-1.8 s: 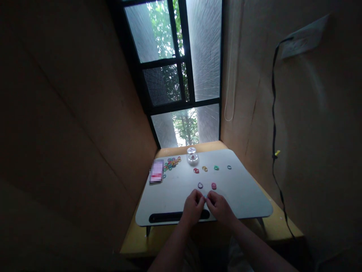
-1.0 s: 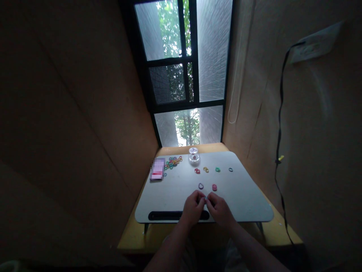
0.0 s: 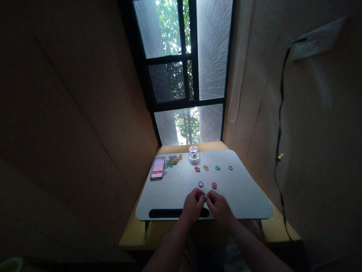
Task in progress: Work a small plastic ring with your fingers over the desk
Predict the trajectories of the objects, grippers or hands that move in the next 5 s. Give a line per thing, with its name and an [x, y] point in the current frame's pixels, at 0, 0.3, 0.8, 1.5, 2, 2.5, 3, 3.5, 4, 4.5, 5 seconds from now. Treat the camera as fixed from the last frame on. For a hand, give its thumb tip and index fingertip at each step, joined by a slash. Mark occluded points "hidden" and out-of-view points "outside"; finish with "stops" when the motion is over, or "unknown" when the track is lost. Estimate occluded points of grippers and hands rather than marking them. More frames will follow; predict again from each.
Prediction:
right hand: [206, 196]/[210, 203] [207, 196]/[209, 202] [207, 196]/[209, 202] [207, 196]/[208, 201] [207, 196]/[208, 201] [209, 194]/[208, 199] [208, 194]/[208, 199] [207, 195]/[209, 200] [208, 195]/[206, 196] stops

